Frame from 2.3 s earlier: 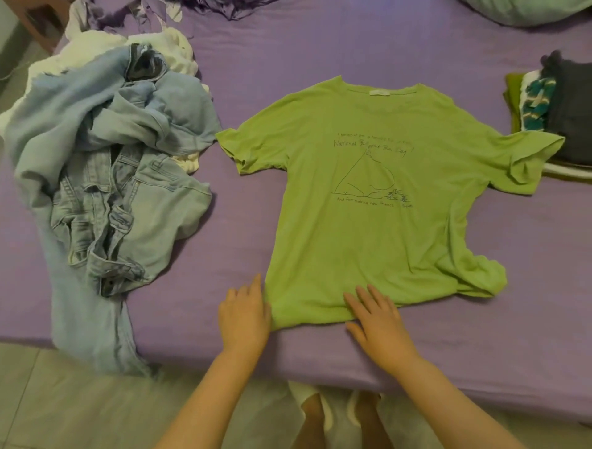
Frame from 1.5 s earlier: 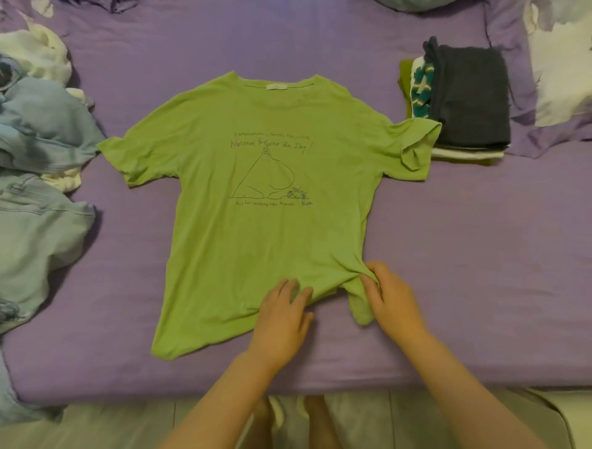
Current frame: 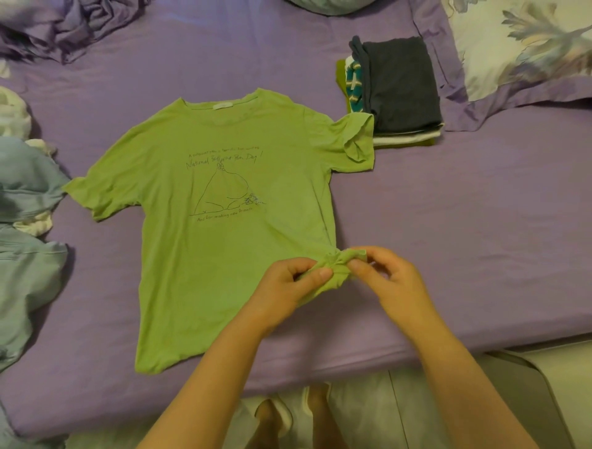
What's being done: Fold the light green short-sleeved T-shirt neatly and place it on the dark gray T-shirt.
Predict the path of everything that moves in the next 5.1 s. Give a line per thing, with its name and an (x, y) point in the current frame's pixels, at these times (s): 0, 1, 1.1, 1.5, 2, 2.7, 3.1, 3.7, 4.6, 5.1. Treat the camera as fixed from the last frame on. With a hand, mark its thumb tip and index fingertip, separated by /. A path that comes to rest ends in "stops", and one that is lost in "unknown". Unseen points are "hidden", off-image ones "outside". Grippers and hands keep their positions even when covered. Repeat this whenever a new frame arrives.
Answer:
light green T-shirt: (231, 208) (239, 204) (240, 204) (236, 204) (235, 213) (242, 238) (243, 236) (251, 236) (240, 231) (240, 231)
left hand: (328, 269)/(325, 287) (260, 333)/(248, 313) (252, 328)/(247, 316) (251, 311)/(240, 313) (227, 336)/(228, 336) (214, 336)/(216, 330) (195, 350)/(196, 335) (161, 358)/(155, 350) (177, 342)/(174, 328) (288, 300)/(287, 268)
right hand: (348, 262)/(344, 248) (268, 293)/(256, 265) (271, 292)/(270, 279) (265, 282)/(273, 286) (304, 332)/(313, 323) (342, 310)/(348, 296) (363, 320)/(374, 324) (257, 347)/(249, 324) (229, 343)/(227, 317) (312, 273)/(316, 250)

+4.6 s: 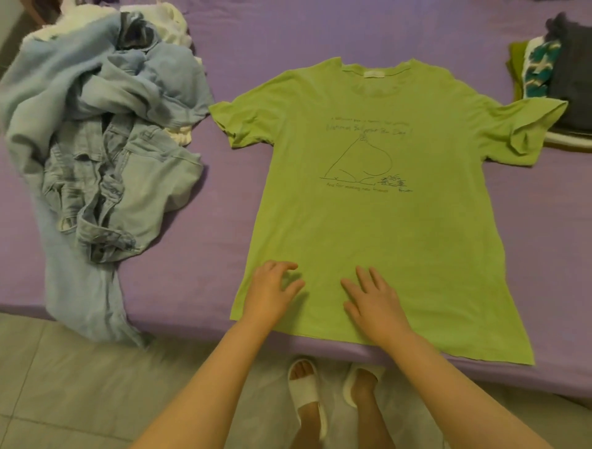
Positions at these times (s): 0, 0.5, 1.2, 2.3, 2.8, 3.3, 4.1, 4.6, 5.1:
light green T-shirt: (372, 199) (372, 199) (372, 199) (389, 138) (387, 130) (376, 144) (375, 169) (367, 142) (344, 140)
left hand: (301, 281)/(296, 267) (413, 276)/(417, 243) (429, 201)/(426, 176) (489, 84)/(486, 84) (498, 72)/(489, 90) (437, 85)/(427, 92) (419, 144)/(412, 121) (283, 123)/(274, 104) (234, 105)/(227, 107)
right hand: (344, 299)/(342, 274) (445, 256)/(451, 234) (489, 159)/(499, 149) (535, 147)/(536, 139) (456, 128)/(470, 109) (445, 157)/(445, 140) (439, 150)/(451, 132) (331, 132)/(337, 105) (264, 132)/(273, 109)

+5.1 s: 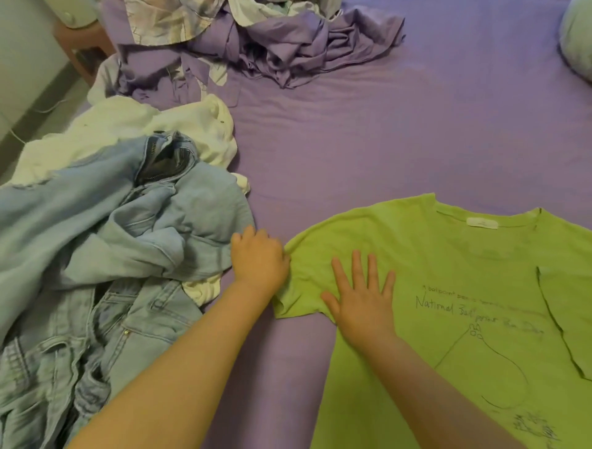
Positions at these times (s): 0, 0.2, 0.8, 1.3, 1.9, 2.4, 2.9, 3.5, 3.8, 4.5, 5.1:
light green T-shirt: (462, 361) (459, 356) (491, 375) (483, 395) (475, 431) (475, 431) (470, 419) (460, 382) (468, 354) (449, 317) (429, 318)
left hand: (284, 248)/(274, 244) (300, 237)/(284, 245) (348, 248)/(353, 235) (397, 328)/(384, 273) outside outside outside outside (539, 446)/(521, 403) (445, 209)/(435, 212) (535, 297)/(527, 279)
right hand: (322, 290)/(337, 255) (317, 288)/(337, 250) (411, 268)/(413, 231) (410, 343)/(413, 309) outside outside outside outside outside (575, 230)/(580, 231) (563, 305)/(556, 281)

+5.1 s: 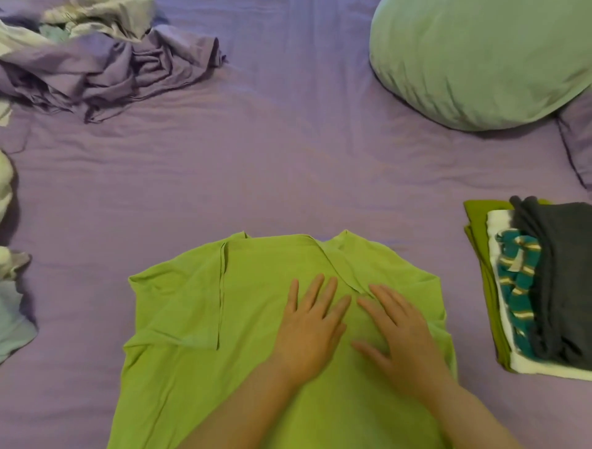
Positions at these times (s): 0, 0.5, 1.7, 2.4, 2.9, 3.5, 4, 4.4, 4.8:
light green T-shirt: (282, 352) (280, 349) (325, 340) (316, 330) (311, 335) (349, 348) (347, 335) (333, 342) (341, 345)
left hand: (341, 327)/(342, 305) (374, 306)/(365, 273) (226, 385)/(230, 338) (151, 303)/(125, 279) (149, 387)/(129, 372) (231, 407)/(221, 390) (395, 359)/(392, 333) (394, 280)/(414, 266) (405, 283)/(406, 268)
right hand: (355, 336)/(361, 304) (417, 315)/(403, 296) (231, 330)/(229, 299) (178, 271)/(186, 240) (140, 302)/(141, 278) (253, 284)/(257, 269) (409, 326)/(405, 303) (392, 373)/(428, 333) (377, 375)/(396, 356)

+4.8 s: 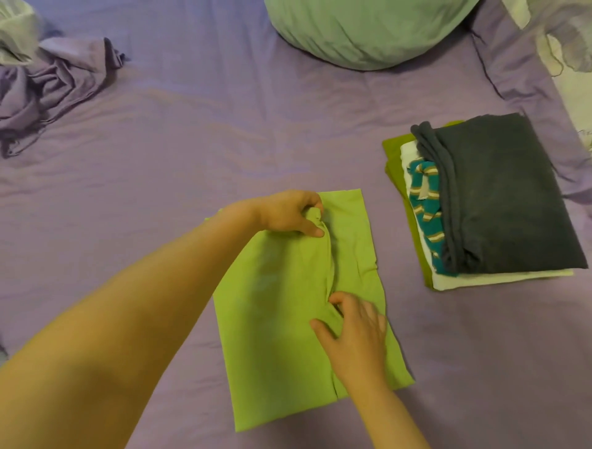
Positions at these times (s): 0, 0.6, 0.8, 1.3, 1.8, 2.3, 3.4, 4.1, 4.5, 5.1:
light green T-shirt: (301, 305) (307, 301) (309, 302) (308, 296) (309, 329) (304, 384) (305, 325) (315, 319) (361, 301) (578, 178)
left hand: (322, 235)/(322, 221) (356, 210)/(338, 202) (357, 221)/(348, 197) (292, 344)/(276, 305) (266, 415)/(253, 381) (218, 443)/(212, 437) (235, 303)/(229, 325) (235, 280)/(233, 299) (271, 250)/(280, 263) (513, 184)/(515, 193)
right hand: (310, 323)/(326, 302) (363, 324)/(379, 310) (365, 328)/(385, 308) (363, 346)/(389, 298) (379, 397)/(386, 347) (384, 424)/(381, 414) (364, 301)/(374, 304) (381, 266)/(387, 279) (429, 256)/(424, 272) outside

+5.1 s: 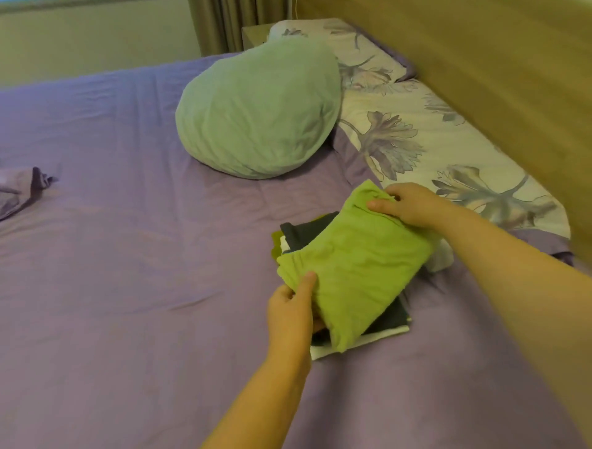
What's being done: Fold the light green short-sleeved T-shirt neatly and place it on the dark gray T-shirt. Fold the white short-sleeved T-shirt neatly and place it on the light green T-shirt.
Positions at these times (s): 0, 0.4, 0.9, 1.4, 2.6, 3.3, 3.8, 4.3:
light green T-shirt: (359, 264) (353, 262) (337, 260) (341, 267) hidden hidden hidden hidden
left hand: (311, 274)/(318, 279) (368, 305)/(361, 297) (339, 302)/(334, 297) (344, 304)/(334, 270) outside outside outside unknown
right hand: (365, 202)/(382, 213) (328, 208)/(340, 207) (348, 263)/(347, 242) (380, 296)/(379, 272) outside outside outside unknown

